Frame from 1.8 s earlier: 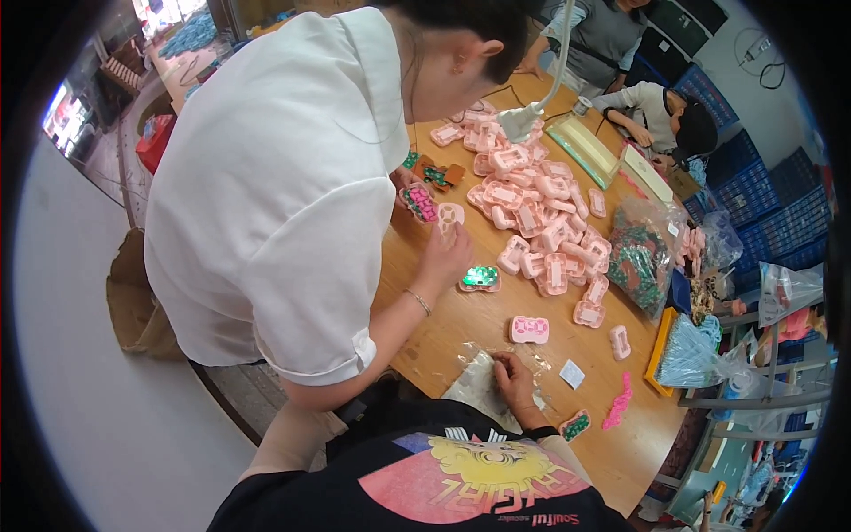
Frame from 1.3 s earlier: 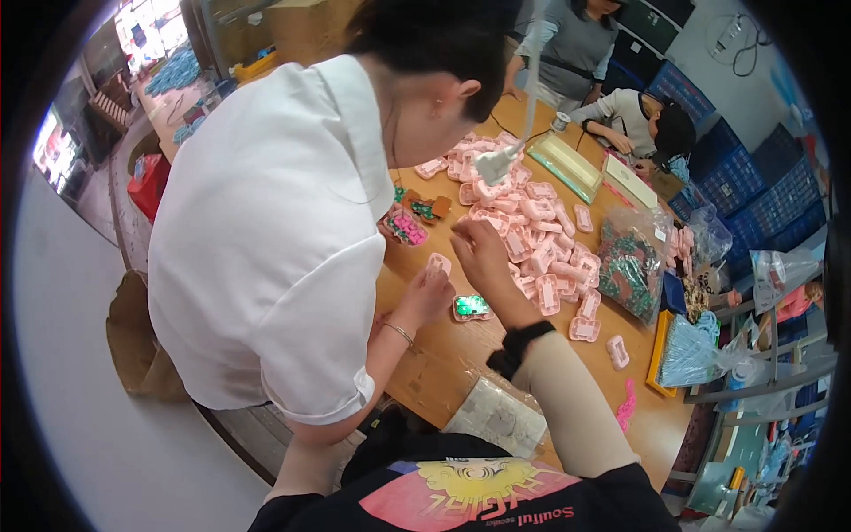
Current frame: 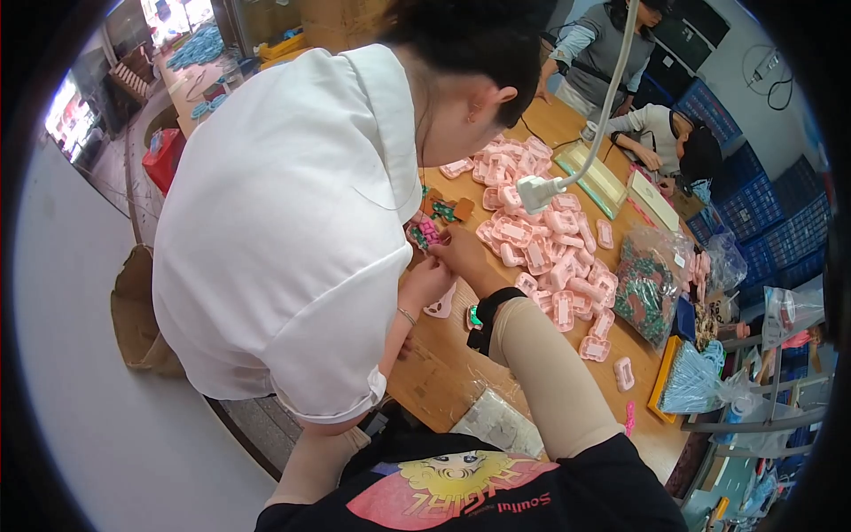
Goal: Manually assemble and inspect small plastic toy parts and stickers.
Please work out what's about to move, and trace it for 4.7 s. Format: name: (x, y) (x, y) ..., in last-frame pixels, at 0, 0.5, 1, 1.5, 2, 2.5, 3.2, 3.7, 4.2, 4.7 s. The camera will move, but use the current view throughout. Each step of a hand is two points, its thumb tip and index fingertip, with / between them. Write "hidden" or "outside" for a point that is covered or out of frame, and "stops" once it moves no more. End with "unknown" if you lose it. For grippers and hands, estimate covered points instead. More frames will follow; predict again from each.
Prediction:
bright pink button pad: (428, 230) (430, 231) (426, 243) (426, 243) (426, 243) (426, 243) (558, 269) (499, 314) (452, 342) (431, 321)
pink toy shell with green circuit board: (422, 234) (422, 234) (422, 234) (422, 234) hidden hidden hidden (421, 269) (431, 310) (431, 310)
left hand: (438, 270)/(446, 260) (437, 249)/(448, 242) (433, 266)/(436, 254) (426, 275)/(431, 261) (451, 306)/(463, 310) (444, 273)/(457, 269) (430, 252)/(456, 252) (422, 282)/(395, 259) (431, 342)/(412, 306) (424, 330)/(421, 318)
right hand: (430, 250)/(440, 240) (440, 243)/(446, 237) (493, 295)/(496, 283) (484, 372)/(484, 364) (481, 375)/(478, 371) (482, 253)/(454, 260) (569, 271)/(563, 270) (515, 303)/(516, 289) (469, 326)/(469, 320) (447, 317)/(438, 299)

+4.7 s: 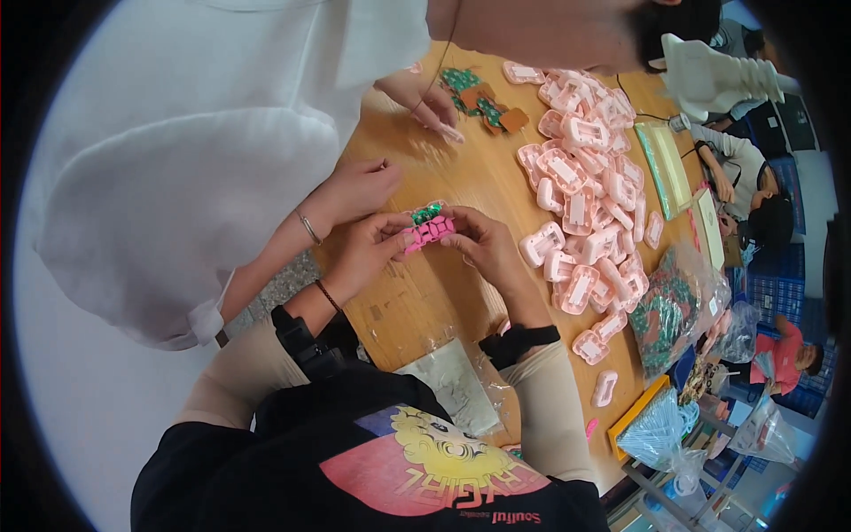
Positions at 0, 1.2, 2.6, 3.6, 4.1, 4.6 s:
bright pink button pad: (428, 233) (425, 225) (435, 224) (436, 217) (434, 218) (431, 221)
left hand: (411, 242)/(413, 226) (413, 241)/(413, 215) (416, 241)/(416, 226) (415, 240)/(429, 219) (415, 236)/(431, 217) (415, 240)/(425, 221)
right hand: (445, 237)/(444, 210) (444, 231)/(442, 207) (449, 231)/(443, 206) (466, 233)/(455, 218) (457, 231)/(453, 214) (450, 229)/(449, 213)

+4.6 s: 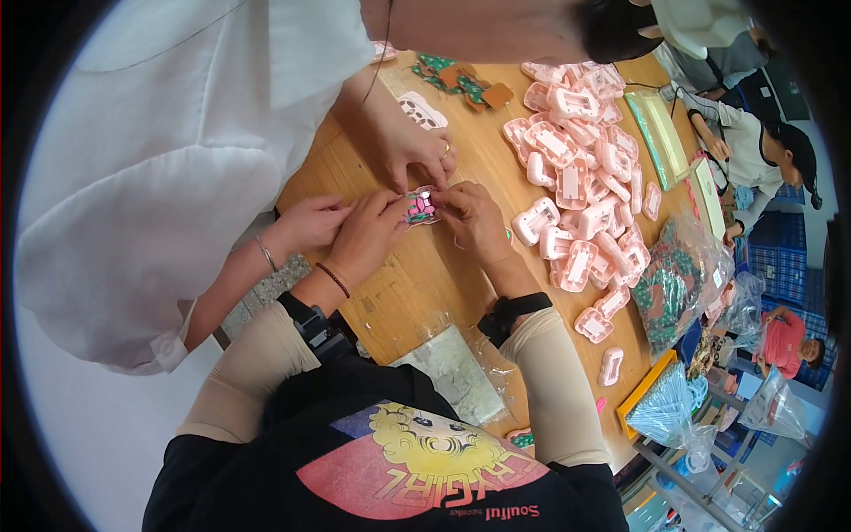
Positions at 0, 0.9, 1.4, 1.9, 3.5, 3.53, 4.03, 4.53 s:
left hand: (402, 227)/(410, 207) (394, 220)/(402, 201) (392, 221)/(397, 199) (392, 223)/(397, 199) (393, 215)/(404, 199) (394, 215)/(405, 200) (415, 208)/(416, 194) (413, 204)/(406, 199)
right hand: (438, 212)/(435, 196) (433, 205)/(434, 194) (429, 197)/(431, 190) (430, 198)/(427, 190) (425, 212)/(424, 190) (425, 211)/(424, 189) (425, 207)/(424, 192) (468, 222)/(460, 204)

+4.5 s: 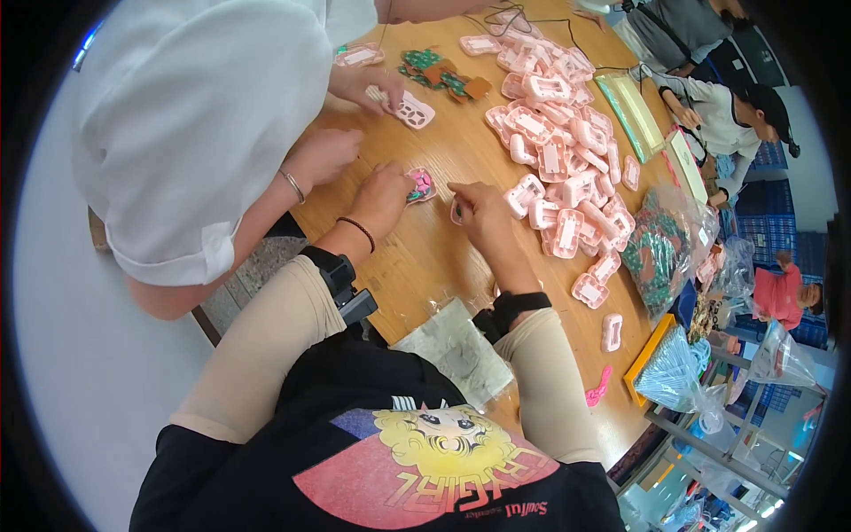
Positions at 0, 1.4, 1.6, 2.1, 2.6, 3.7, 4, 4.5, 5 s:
right hand: (461, 201)/(453, 186) (424, 224)/(423, 201) (427, 223)/(428, 199) (444, 211)/(436, 189) (437, 211)/(431, 189) (436, 215)/(433, 200) (424, 216)/(420, 195) (432, 224)/(428, 202) (467, 186)/(458, 180)

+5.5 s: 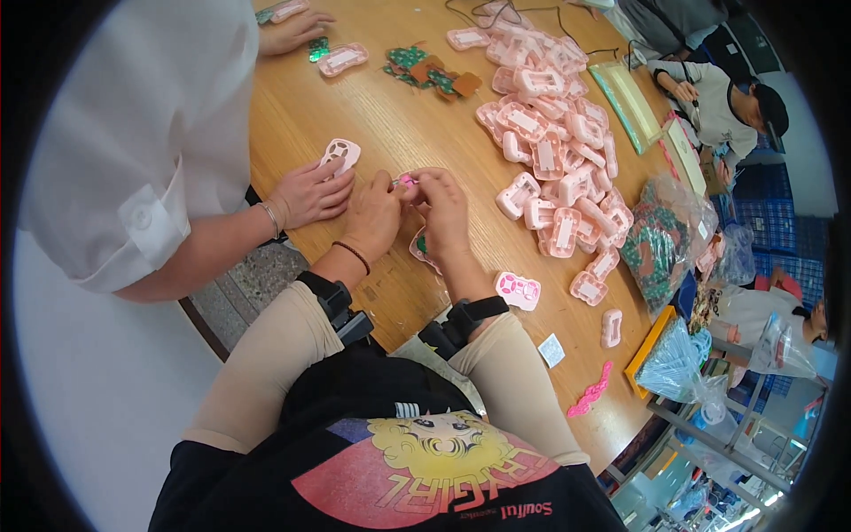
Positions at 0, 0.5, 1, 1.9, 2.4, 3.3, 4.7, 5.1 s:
bright pink button pad: (406, 181) (408, 185) (406, 184) (411, 185) (437, 141) stops
pink toy shell with green circuit board: (423, 247) (439, 250) (440, 250) (441, 249) (448, 254) (454, 256) (445, 251) (442, 248)
left hand: (403, 201)/(398, 199) (406, 207)/(401, 195) (403, 208)/(400, 193) (411, 205)/(413, 175) (441, 261)/(447, 242) (441, 257)/(450, 238) (431, 236)/(440, 227) (428, 239)/(427, 220)
right hand: (425, 176)/(417, 175) (453, 271)/(465, 254) (446, 278)/(465, 253) (446, 277)/(466, 243) (450, 273)/(467, 243) (452, 274)/(466, 243) (457, 276)/(454, 265) (456, 280)/(454, 263)

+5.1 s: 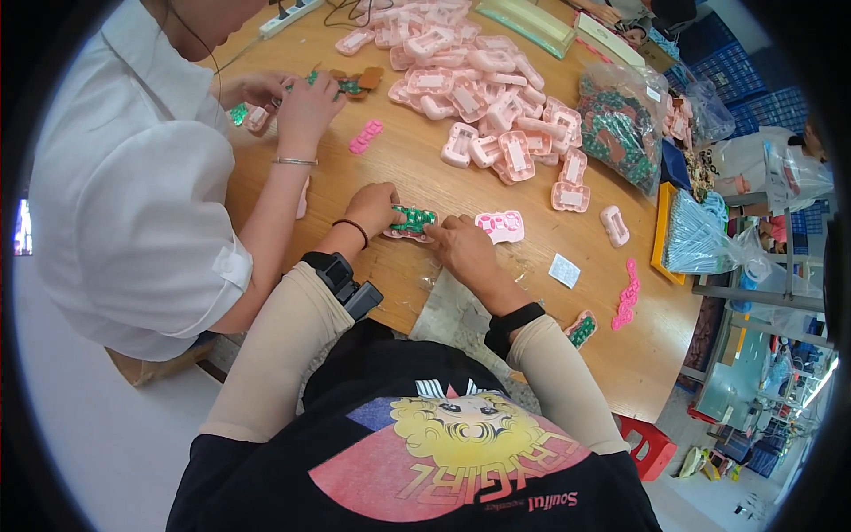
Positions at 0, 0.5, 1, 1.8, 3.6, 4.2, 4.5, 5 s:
left hand: (401, 222)/(393, 206) (400, 221)/(394, 205) (396, 221)/(389, 206) (396, 218)/(390, 204) (392, 240)/(402, 214) (394, 227)/(401, 213) (395, 230)/(404, 213) (402, 232)/(403, 211)
right hand: (439, 245)/(430, 230) (415, 252)/(405, 233) (424, 233)/(423, 201) (505, 236)/(499, 220) (426, 237)/(423, 223) stops

